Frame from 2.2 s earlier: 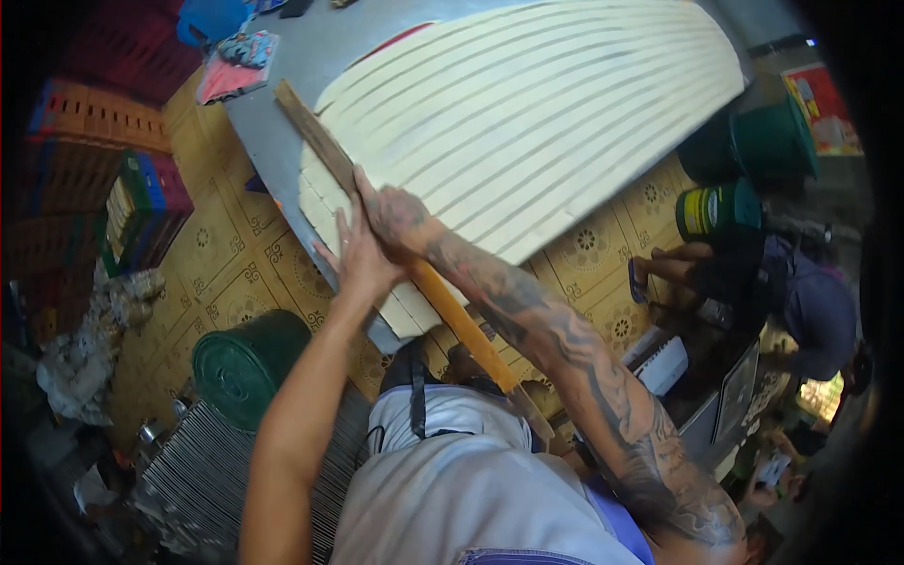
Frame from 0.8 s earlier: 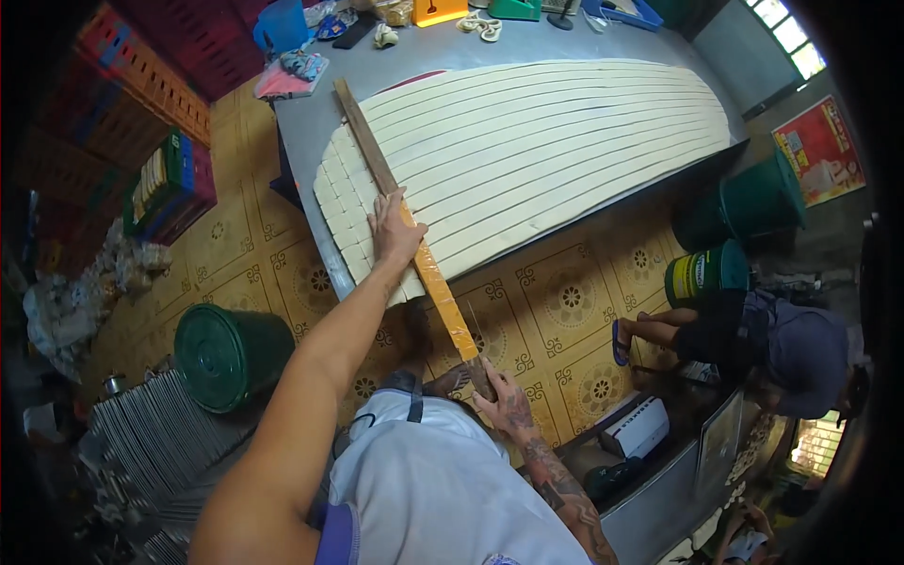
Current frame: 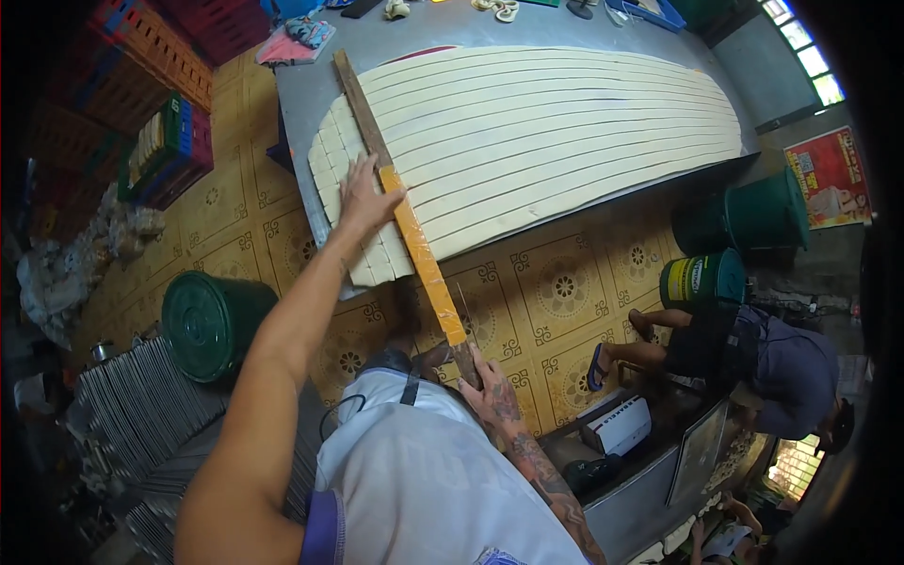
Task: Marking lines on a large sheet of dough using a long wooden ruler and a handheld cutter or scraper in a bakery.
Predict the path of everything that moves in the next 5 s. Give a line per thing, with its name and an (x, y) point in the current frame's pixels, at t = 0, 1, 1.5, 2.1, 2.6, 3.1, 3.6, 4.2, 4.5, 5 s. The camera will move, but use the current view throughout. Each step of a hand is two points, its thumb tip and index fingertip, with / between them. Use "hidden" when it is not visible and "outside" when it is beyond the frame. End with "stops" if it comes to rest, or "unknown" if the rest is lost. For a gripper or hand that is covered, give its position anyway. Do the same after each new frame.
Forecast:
long wooden ruler with yellow tape: (395, 191) (398, 194) (398, 192) (395, 192) (394, 188) (400, 190) (415, 172) (415, 176) stops
knife: (470, 339) (469, 251) (360, 87) (407, 204) (431, 265) (477, 351) (489, 322) (492, 326) stops
left hand: (405, 193)/(371, 151) (406, 220)/(382, 152) (410, 226)/(381, 159) (400, 219)/(379, 152) (444, 260)/(450, 189) (426, 220)/(406, 174) (437, 203)/(419, 163) (436, 203)/(403, 157) (422, 203)/(396, 141) unknown
right hand: (461, 384)/(476, 344) (465, 297)/(483, 263) (371, 115)/(372, 83) (421, 240)/(419, 199) (442, 293)/(440, 254) (464, 386)/(479, 352) (476, 369)/(492, 336) (481, 373)/(495, 339) stops

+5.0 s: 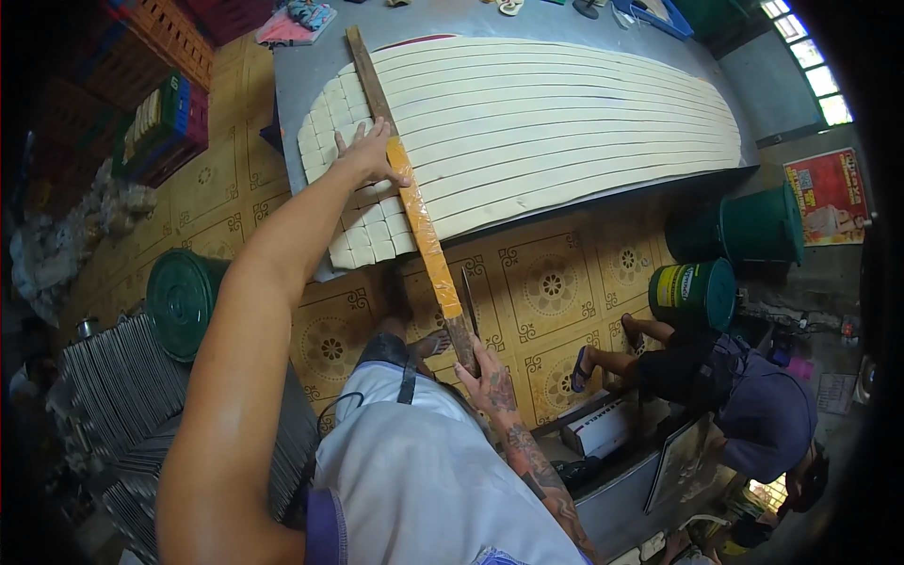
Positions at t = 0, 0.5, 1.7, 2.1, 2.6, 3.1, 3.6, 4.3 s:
long wooden ruler with yellow tape: (400, 161) (418, 161) (395, 165) (384, 160) (390, 157) (394, 184) (402, 199) (403, 154)
knife: (472, 319) hidden (371, 76) (423, 228) (459, 305) (510, 325) (504, 312) (485, 314)
red and white dough scrap: (424, 38) (424, 38) (424, 38) (424, 38) (424, 38) (423, 39) (377, 3) (368, 6)
right hand: (458, 366)/(474, 333) (493, 309)/(513, 284) (374, 101)/(381, 78) (434, 273)/(436, 230) (466, 346)/(466, 303) (494, 353)/(499, 333) (475, 334)/(485, 322) (453, 358)/(469, 342)

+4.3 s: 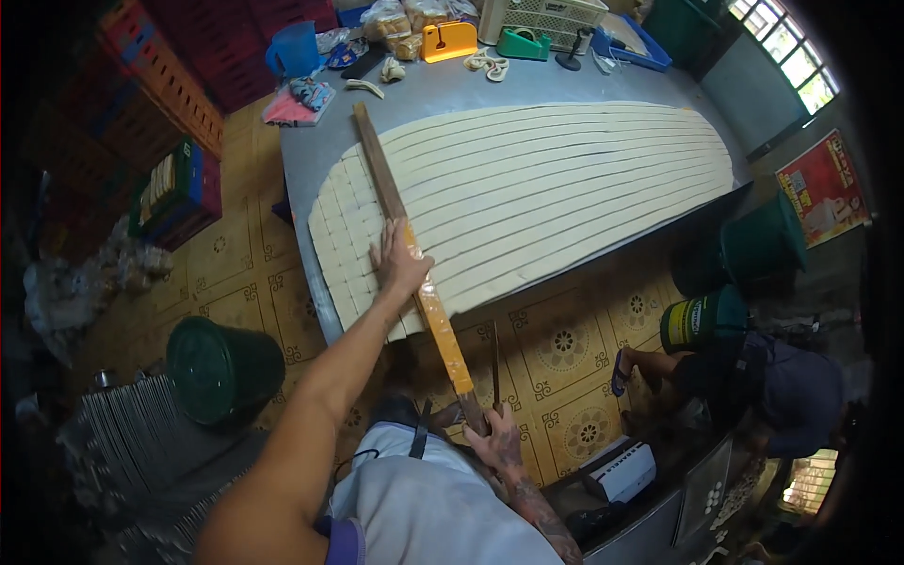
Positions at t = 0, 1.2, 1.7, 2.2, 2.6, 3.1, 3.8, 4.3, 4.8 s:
long wooden ruler with yellow tape: (410, 242) (426, 246) (426, 246) (429, 253) (429, 256) (417, 245) (416, 251) (435, 262) (447, 257)
knife: (496, 387) (514, 382) (510, 382) (464, 249) (385, 144) (426, 240) (475, 360) (497, 372) (507, 349)
right hand: (467, 430)/(482, 414) (491, 428)/(504, 404) (486, 424)/(499, 400) (465, 280)/(475, 252) (396, 166)/(399, 140) (427, 268)/(433, 231) (475, 388)/(476, 361) (473, 415)/(502, 387) (484, 400)/(499, 375)

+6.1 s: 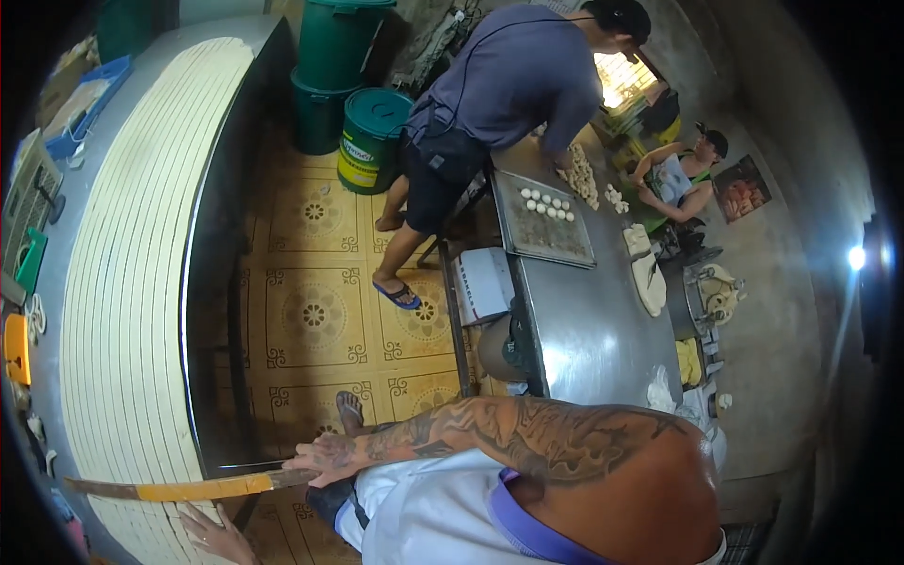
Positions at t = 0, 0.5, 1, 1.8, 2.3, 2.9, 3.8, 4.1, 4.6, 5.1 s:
long wooden ruler with yellow tape: (162, 492) (164, 482) (162, 479) (176, 483) (185, 481) (236, 486) (162, 489) stops
knife: (271, 463) (287, 462) (303, 460) (286, 473) (275, 481) (283, 486) (297, 464) (300, 463) stops
left hand: (217, 511)/(181, 507) (198, 485)/(169, 497) (171, 463)/(136, 472) (186, 464)/(156, 466) (166, 466)/(161, 465) (167, 466)/(149, 463) (181, 482)/(136, 477) (194, 487)/(140, 477) stops
right hand: (318, 489)/(289, 468) (327, 487)/(309, 462) (338, 491)/(315, 469) (349, 492)/(318, 472) (331, 509)/(302, 487) (337, 509)/(302, 489) (342, 488)/(311, 467) (345, 486)/(315, 466) (355, 488)/(321, 465) (353, 489)/(322, 467)

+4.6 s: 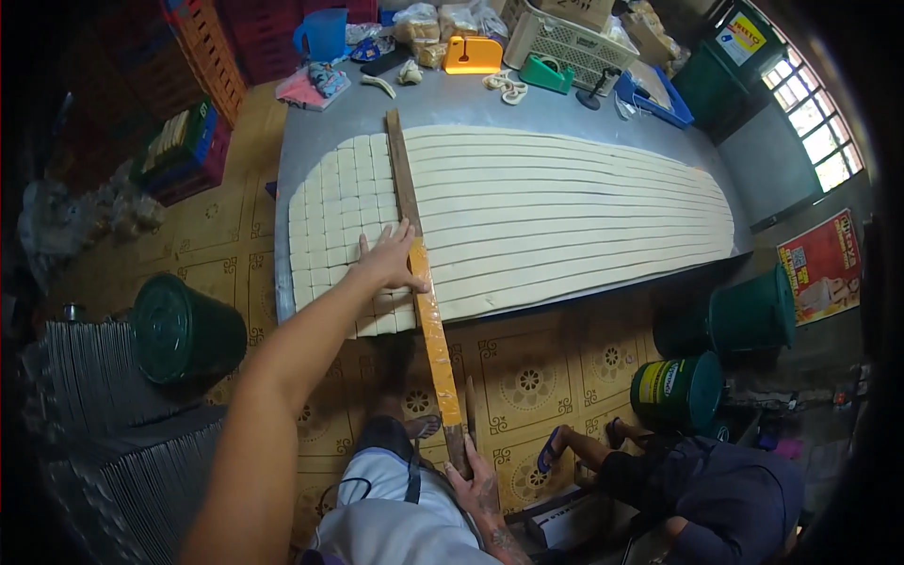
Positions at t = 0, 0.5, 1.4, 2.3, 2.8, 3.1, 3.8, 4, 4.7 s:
long wooden ruler with yellow tape: (418, 258) (416, 265) (419, 274) (407, 267) (402, 261) (410, 261) (433, 247) stops
knife: (472, 421) (467, 421) (456, 312) (398, 145) (431, 328) (437, 330) (475, 404) (483, 407) (481, 400)
left hand: (424, 297)/(408, 225) (417, 299)/(407, 224) (420, 309)/(406, 233) (415, 307)/(405, 236) (400, 283)/(403, 222) (438, 321)/(452, 262) (445, 266)/(440, 233) (448, 268)/(443, 234) (439, 259)/(424, 199)
right hand: (448, 469)/(469, 438) (443, 466)/(464, 437) (457, 341)/(464, 316) (393, 159)/(397, 154) (430, 371)/(439, 330) (436, 364)/(444, 329) (451, 445)/(471, 416) (458, 445)/(478, 415) (462, 446)/(481, 417)

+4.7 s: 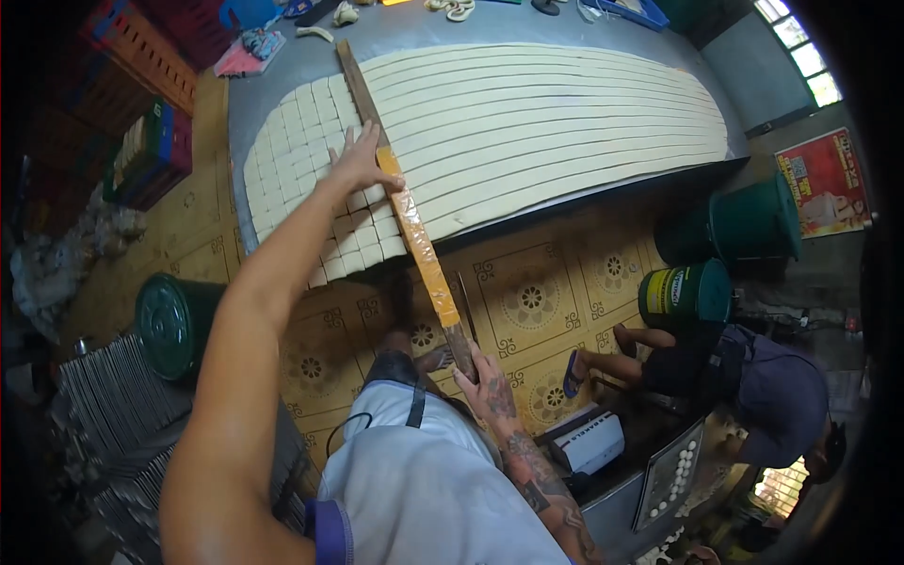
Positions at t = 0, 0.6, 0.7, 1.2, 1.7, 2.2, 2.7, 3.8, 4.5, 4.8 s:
long wooden ruler with yellow tape: (390, 169) (387, 173) (390, 179) (385, 182) (378, 184) (391, 179) (392, 172) (403, 160) (409, 163) (410, 168)
knife: (468, 322) (471, 315) (477, 291) (355, 79) (378, 129) (429, 253) (476, 324) (487, 317) (495, 318) (479, 312)
left hand: (400, 183)/(374, 127) (393, 198)/(372, 133) (396, 203)/(375, 137) (394, 211)/(369, 148) (387, 206)/(367, 142) (428, 251)/(441, 184) (406, 203)/(385, 153) (429, 196)/(412, 164) (424, 185)/(396, 125) (417, 200)/(395, 132)
right hand: (455, 374)/(471, 341) (459, 359)/(475, 324) (462, 335)/(482, 302) (358, 105)/(366, 76) (377, 158)/(381, 133) (430, 281)/(431, 241) (455, 372)/(473, 342) (469, 362)/(482, 327) (476, 362)/(488, 324) (472, 366)/(484, 330)

